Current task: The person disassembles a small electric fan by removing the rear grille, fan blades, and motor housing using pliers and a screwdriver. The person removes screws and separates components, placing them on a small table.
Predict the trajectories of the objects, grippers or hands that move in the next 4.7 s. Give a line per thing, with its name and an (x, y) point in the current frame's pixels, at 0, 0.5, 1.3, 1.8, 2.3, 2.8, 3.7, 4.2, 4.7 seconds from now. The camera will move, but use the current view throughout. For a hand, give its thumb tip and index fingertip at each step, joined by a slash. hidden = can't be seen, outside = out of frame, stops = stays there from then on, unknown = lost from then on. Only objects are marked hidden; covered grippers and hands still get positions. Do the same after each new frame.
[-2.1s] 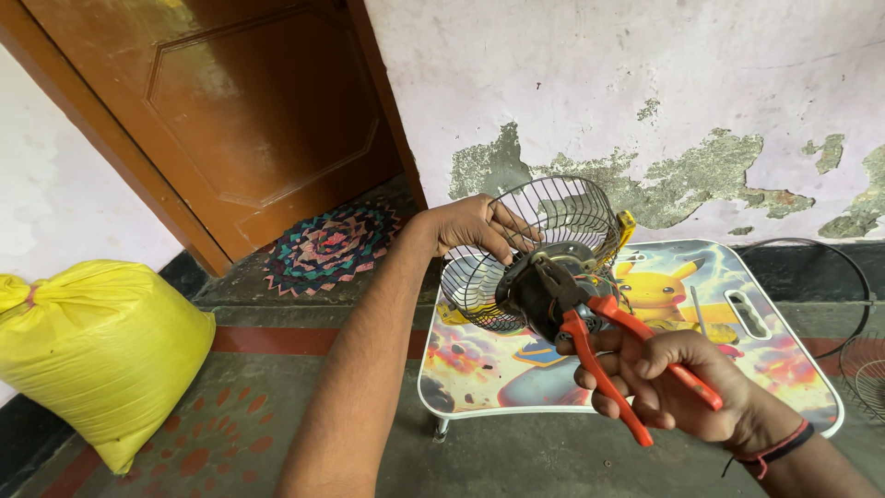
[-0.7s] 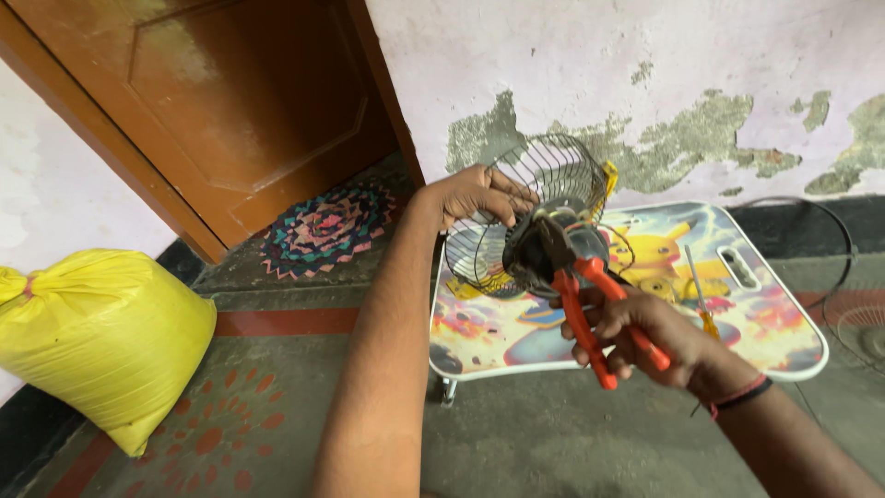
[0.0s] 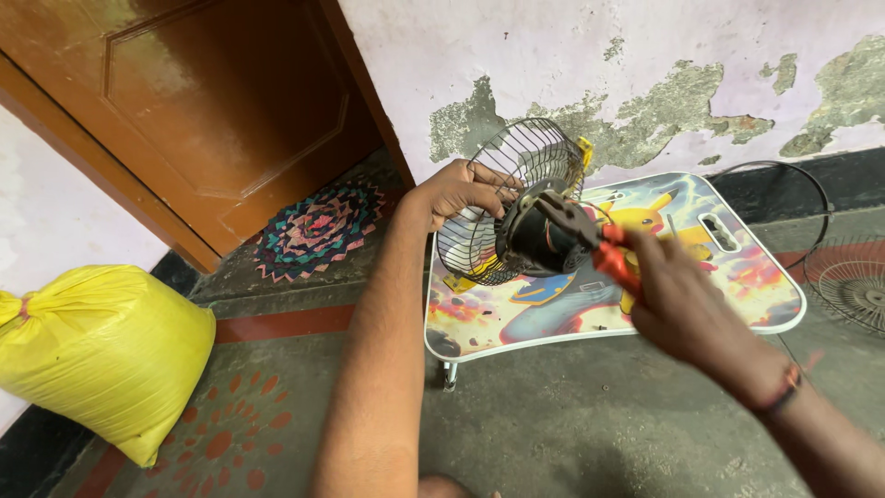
red-handled pliers: (606, 248) (621, 191) (610, 182) (610, 182) (601, 182) (598, 189) (603, 173) (593, 181) (589, 170)
left hand: (497, 215)/(515, 196) (511, 188)/(516, 173) (509, 186)/(512, 170) (508, 187)/(511, 171) (507, 187)/(510, 173) (505, 188)/(509, 171) (505, 183)/(506, 167) (502, 186)/(502, 172) (496, 185)/(498, 170)
right hand: (640, 289)/(620, 236) (666, 202)/(645, 163) (633, 193)/(639, 162) (652, 202)/(644, 179) (644, 197)/(627, 177) (642, 207)/(629, 196) (624, 181)/(624, 154) (636, 197)/(620, 183) (609, 180)/(618, 152)

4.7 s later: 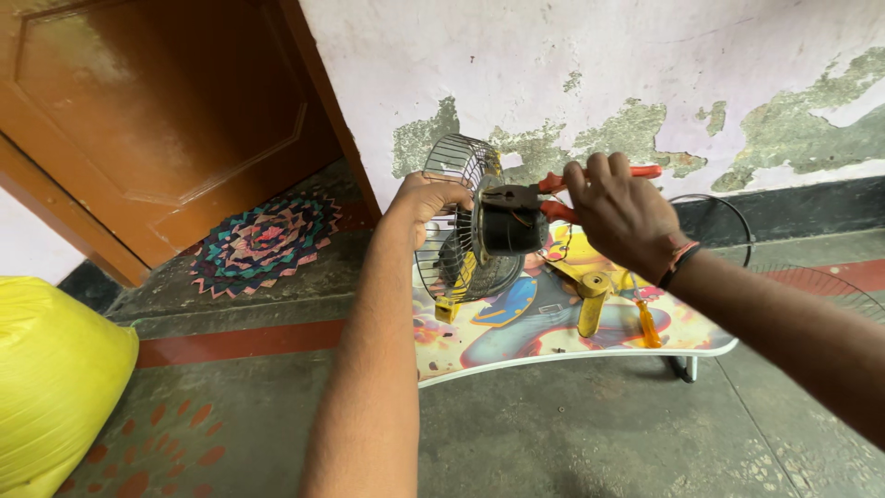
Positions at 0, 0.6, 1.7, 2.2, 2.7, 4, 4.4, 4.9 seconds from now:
red-handled pliers: (557, 196) (554, 195) (548, 204) (546, 194) (546, 205) (547, 208) (549, 205) (545, 212)
left hand: (467, 205)/(468, 191) (463, 208)/(464, 195) (458, 210)/(459, 195) (457, 212)/(458, 194) (456, 215)/(459, 197) (460, 213)/(462, 194) (459, 216)/(461, 200) (451, 225)/(457, 203)
right hand: (576, 207)/(585, 181) (566, 205)/(582, 179) (580, 220)/(572, 203) (559, 197)/(566, 160) (568, 214)/(578, 192) (571, 221)/(580, 199) (565, 215)/(575, 189) (587, 228)/(571, 204)

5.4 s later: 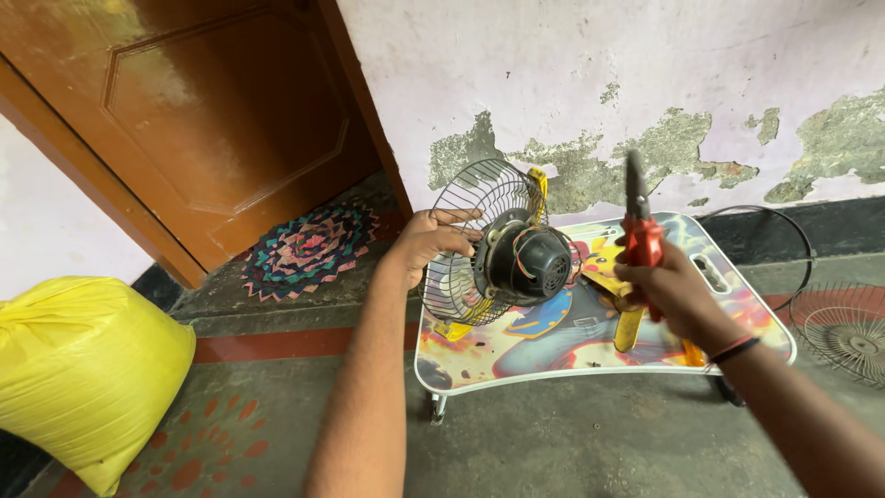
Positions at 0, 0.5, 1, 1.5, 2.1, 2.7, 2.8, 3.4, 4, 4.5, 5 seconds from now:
red-handled pliers: (640, 235) (573, 285) (559, 322) (575, 359) (521, 377) (523, 365) (525, 361) (519, 360) stops
small black and yellow fan with wire grille: (495, 249) (494, 256) (513, 271) stops
left hand: (469, 251)/(482, 219) (439, 290)/(454, 253) (487, 299)/(484, 225) (474, 318)/(489, 278) (491, 312)/(496, 299) (490, 303)/(498, 291) stops
right hand: (616, 271)/(620, 241) (548, 298)/(546, 292) (533, 333)/(534, 322) (558, 380)/(552, 369) (541, 433)/(500, 385) (551, 418)/(500, 379) (558, 414)/(504, 379) (545, 414)/(498, 380) (540, 417)/(498, 368) (538, 414)/(495, 365) (532, 414)/(491, 373)

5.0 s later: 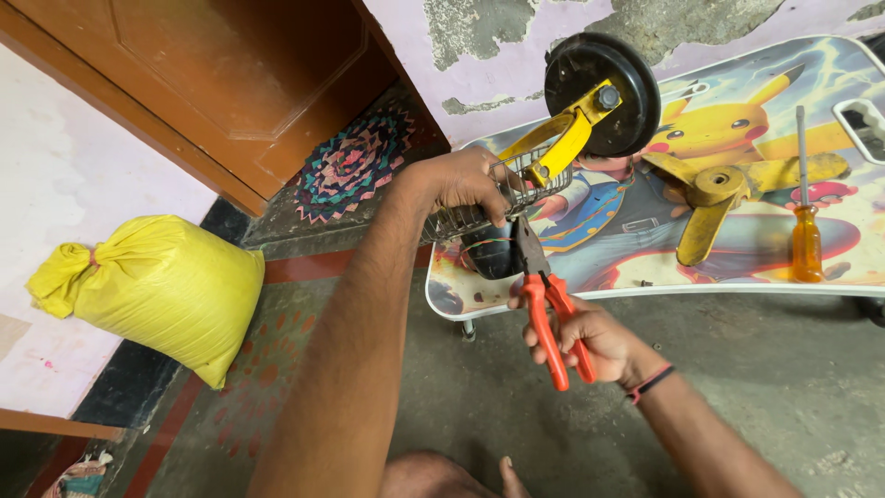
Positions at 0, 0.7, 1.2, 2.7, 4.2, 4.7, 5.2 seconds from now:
red-handled pliers: (545, 290) (536, 287) (531, 305) (572, 277) (563, 279) (566, 275) (559, 282)
left hand: (499, 222)/(520, 199) (494, 218)/(519, 193) (493, 223)/(516, 198) (518, 211)/(522, 202) stops
right hand: (565, 348)/(514, 302) (567, 340)/(515, 293) (544, 359)/(503, 313) (587, 322)/(592, 273) (575, 321)/(583, 281) (580, 324)/(577, 284) (565, 329)/(567, 295)

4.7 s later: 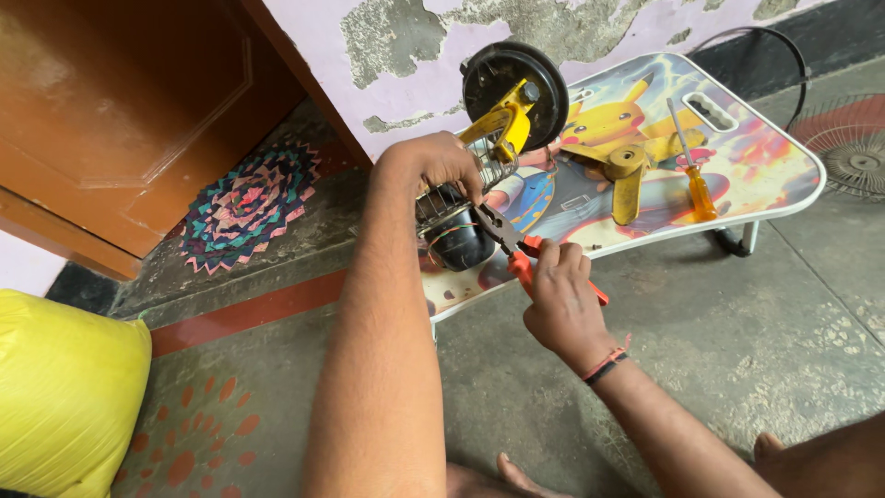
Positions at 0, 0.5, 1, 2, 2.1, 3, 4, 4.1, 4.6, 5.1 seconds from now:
red-handled pliers: (527, 256) (518, 266) (519, 263) (533, 259) (529, 261) (510, 273) (508, 283) (521, 293) (621, 252) (609, 236)
small black and yellow fan with wire grille: (491, 156) (490, 158) (485, 161) (489, 159) (488, 160) (486, 157) (493, 166) (495, 160) (482, 169) (441, 170)
left hand: (475, 200)/(474, 193) (474, 200)/(473, 193) (470, 202)/(469, 194) (473, 202)/(475, 193) (472, 204)/(474, 195) (472, 200)/(472, 191) (473, 207)/(476, 199) (476, 207)/(476, 198) (437, 237)/(408, 171) (407, 148)/(404, 82)
right hand: (546, 299)/(539, 261) (532, 308)/(526, 278) (535, 300)/(538, 257) (555, 291)/(551, 251) (551, 296)/(548, 256) (523, 315)/(511, 292) (532, 339)/(484, 301) (550, 347)/(507, 310) (628, 303)/(598, 266) (610, 277)/(588, 240)

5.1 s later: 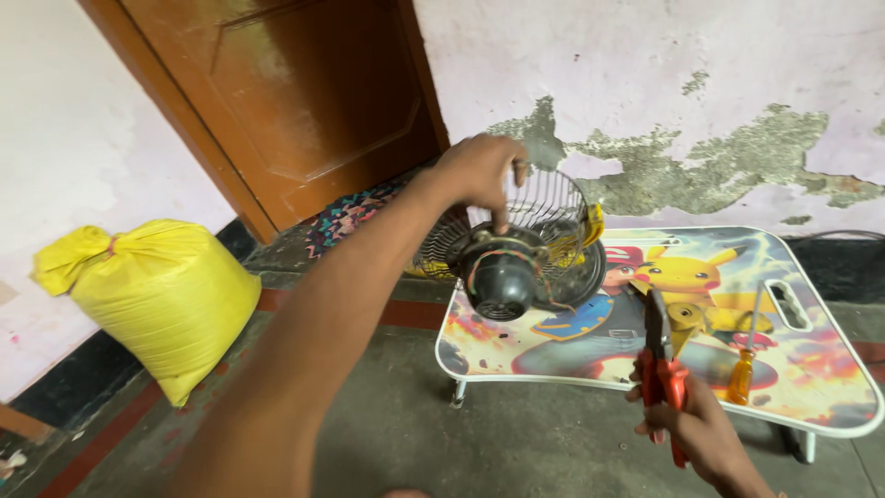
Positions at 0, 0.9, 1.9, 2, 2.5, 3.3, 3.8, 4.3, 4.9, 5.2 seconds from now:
red-handled pliers: (661, 369) (553, 304) (554, 319) (552, 320) (569, 336) (596, 267) (605, 246) (586, 221) (567, 221) (571, 223)
small black and yellow fan with wire grille: (520, 256) (536, 207) (537, 235) (536, 234) (523, 222) stops
left hand: (499, 230)/(515, 181) (554, 163)/(541, 111) (535, 157)/(521, 159) (531, 157)/(521, 157) (496, 152)/(481, 127) (583, 258)/(609, 255) (572, 244)/(613, 234) (588, 236)/(590, 185) (551, 226)/(542, 205) (558, 230)/(550, 210)
right hand: (647, 409)/(639, 364) (553, 309)/(556, 286) (547, 329)/(557, 294) (550, 329)/(557, 291) (572, 338)/(568, 318) (614, 287)/(620, 235) (635, 252)/(645, 203) (595, 237)/(594, 211) (585, 228)/(575, 202) (579, 229)/(571, 205)

